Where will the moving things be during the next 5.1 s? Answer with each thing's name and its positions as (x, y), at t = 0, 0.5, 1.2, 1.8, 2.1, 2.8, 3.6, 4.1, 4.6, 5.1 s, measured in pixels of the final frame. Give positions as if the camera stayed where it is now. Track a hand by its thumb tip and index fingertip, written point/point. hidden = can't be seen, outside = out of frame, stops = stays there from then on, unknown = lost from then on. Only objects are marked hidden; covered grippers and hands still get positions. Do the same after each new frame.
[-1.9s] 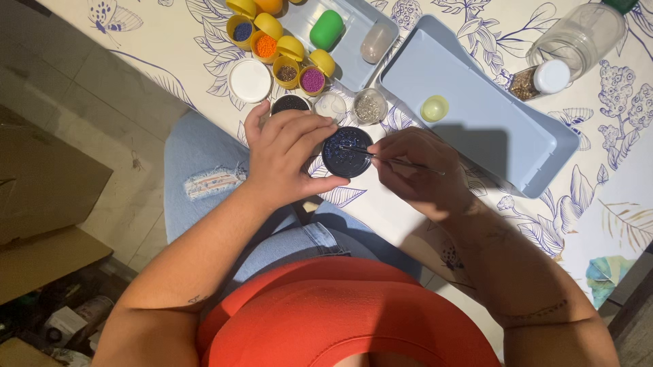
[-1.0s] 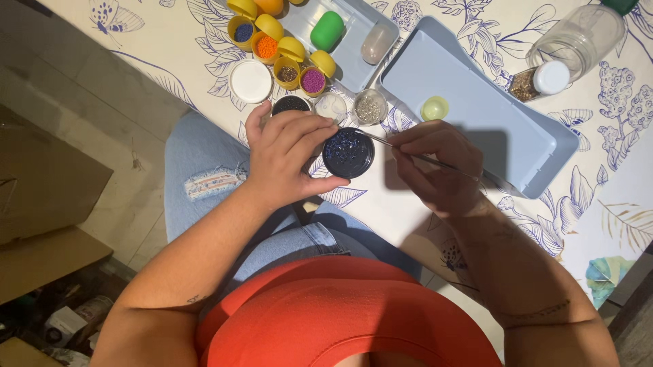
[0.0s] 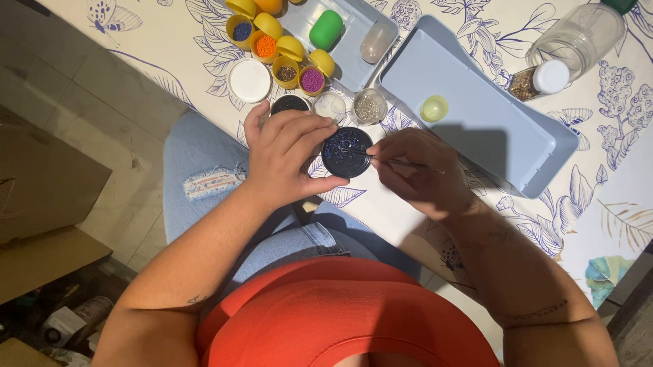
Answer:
metal tweezers: (393, 160) (430, 146) (397, 160) (393, 157) (395, 153) (433, 143) (422, 131) (426, 133) (406, 153) (392, 156)
right hand: (373, 158)/(379, 163) (402, 137)/(415, 140) (373, 157)/(380, 160) (372, 158)/(378, 156) (373, 156)/(379, 153) (403, 135)/(418, 138) (404, 126)/(412, 125) (405, 128)/(414, 126) (376, 157)/(391, 150) (371, 158)/(377, 159)

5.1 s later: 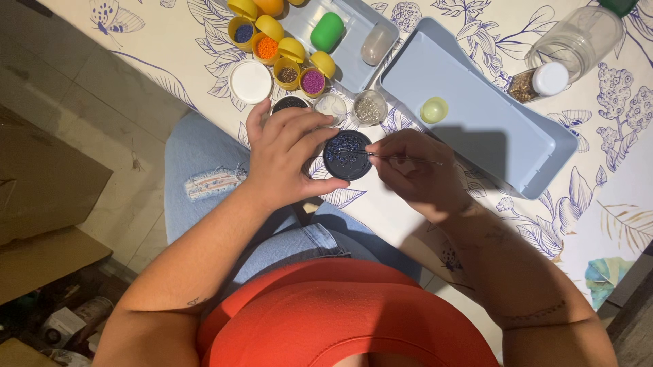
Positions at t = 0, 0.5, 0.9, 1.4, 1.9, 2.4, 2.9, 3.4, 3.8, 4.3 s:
metal tweezers: (393, 157) (421, 152) (438, 141) (446, 144) (456, 139) (454, 132) (412, 128) (411, 120) (445, 144) (433, 158)
small clear jar of silver beads: (369, 108) (369, 108) (369, 108) (369, 108) (366, 110) (367, 107) (338, 114) (339, 113) (357, 112) (377, 110)
left hand: (355, 183)/(337, 133) (355, 183)/(338, 131) (355, 180)/(338, 126) (355, 184)/(338, 125) (369, 135)/(357, 86) (381, 127)/(361, 90) (354, 133)/(332, 93) (356, 132)/(336, 95) (371, 133)/(354, 94) (392, 129)/(372, 93)
right hand: (371, 159)/(378, 160) (393, 146)/(402, 145) (415, 133)/(430, 131) (419, 135)/(436, 133) (430, 125)/(446, 124) (438, 124)/(448, 122) (400, 128)/(406, 126) (401, 118)/(404, 121) (429, 135)/(436, 139) (421, 143)/(428, 153)

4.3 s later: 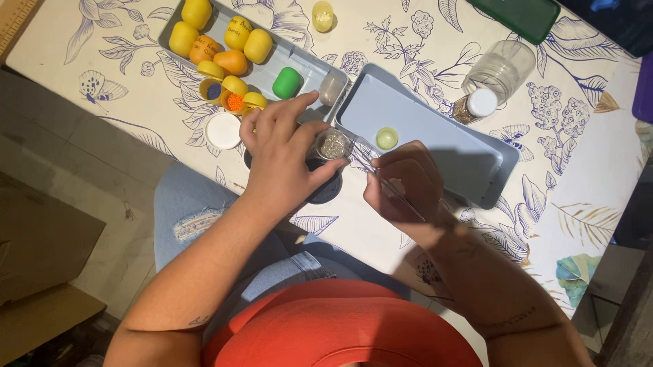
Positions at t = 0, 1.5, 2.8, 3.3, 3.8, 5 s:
metal tweezers: (384, 181) (391, 170) (399, 166) (405, 161) (387, 177) (384, 184)
left hand: (348, 160)/(326, 131) (352, 163)/(328, 128) (336, 211)/(313, 153) (340, 219)/(322, 158) (340, 211)/(319, 153) (343, 211)/(320, 151)
right hand: (372, 170)/(379, 178) (383, 166)/(389, 162) (377, 170)/(393, 152) (385, 161)/(385, 144) (359, 177)/(375, 173) (358, 180)/(372, 179)

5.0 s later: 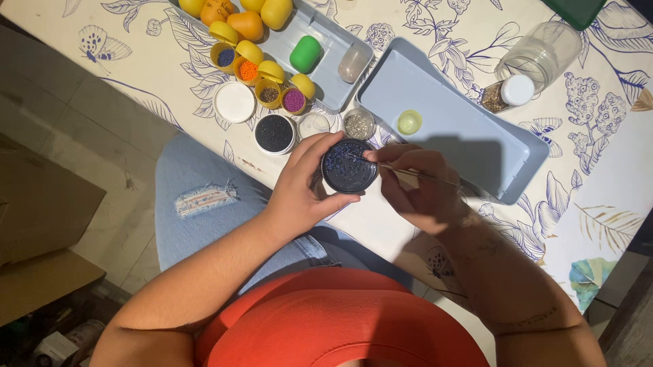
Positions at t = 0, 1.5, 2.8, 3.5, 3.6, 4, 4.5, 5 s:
metal tweezers: (406, 171) (415, 157) (406, 175) (402, 179) (402, 179) (403, 180) (422, 174) (413, 156)
left hand: (358, 197)/(339, 131) (352, 199)/(333, 137) (355, 196)/(329, 137) stops
right hand: (377, 165)/(394, 166) (395, 152)/(411, 151) (378, 168)/(397, 171) (373, 172)/(391, 177) (372, 173)/(390, 176) (372, 171)/(390, 176) (392, 166)/(414, 168) (389, 150)/(406, 148)

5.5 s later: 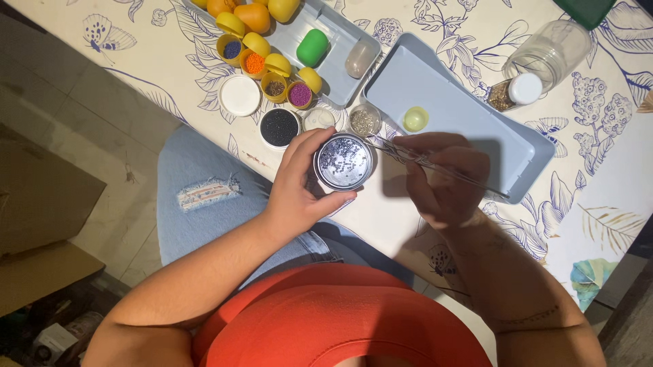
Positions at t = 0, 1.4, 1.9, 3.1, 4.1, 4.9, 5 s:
jar with black beaded lid: (343, 162) (277, 115) (250, 102) (236, 82) stops
metal tweezers: (433, 166) (378, 126) (312, 74) (282, 73) (283, 56) (280, 75) (281, 76)
left hand: (354, 193)/(330, 130) (296, 143)/(256, 86) (272, 128)/(234, 80) (261, 113)/(220, 59) stops
right hand: (401, 161)/(432, 161) (358, 119)/(354, 107) (285, 87)/(284, 70) (261, 73)/(262, 70) (260, 51)/(264, 49) (259, 77)/(262, 73) (260, 77)/(261, 73)

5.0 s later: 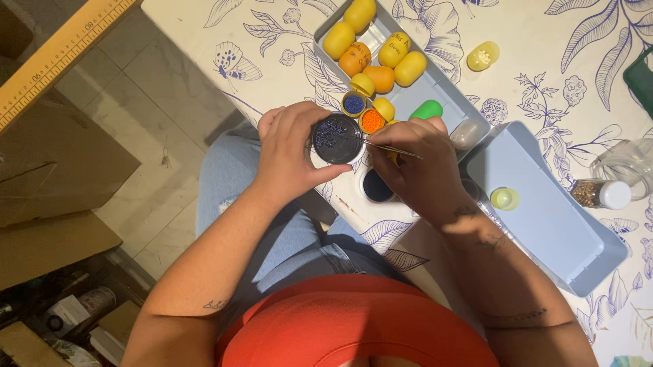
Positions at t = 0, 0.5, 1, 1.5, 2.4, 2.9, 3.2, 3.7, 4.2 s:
metal tweezers: (388, 148) (389, 146) (389, 146) (409, 146) (377, 161) (380, 160) (401, 144) (406, 141) (401, 146)
right hand: (366, 143)/(369, 141) (366, 141)/(376, 141) (368, 141)/(375, 140) (378, 139)/(386, 135) (358, 161)/(362, 155) (358, 156)/(359, 155) (378, 139)/(381, 140) (384, 131)/(390, 131) (381, 135)/(385, 134)

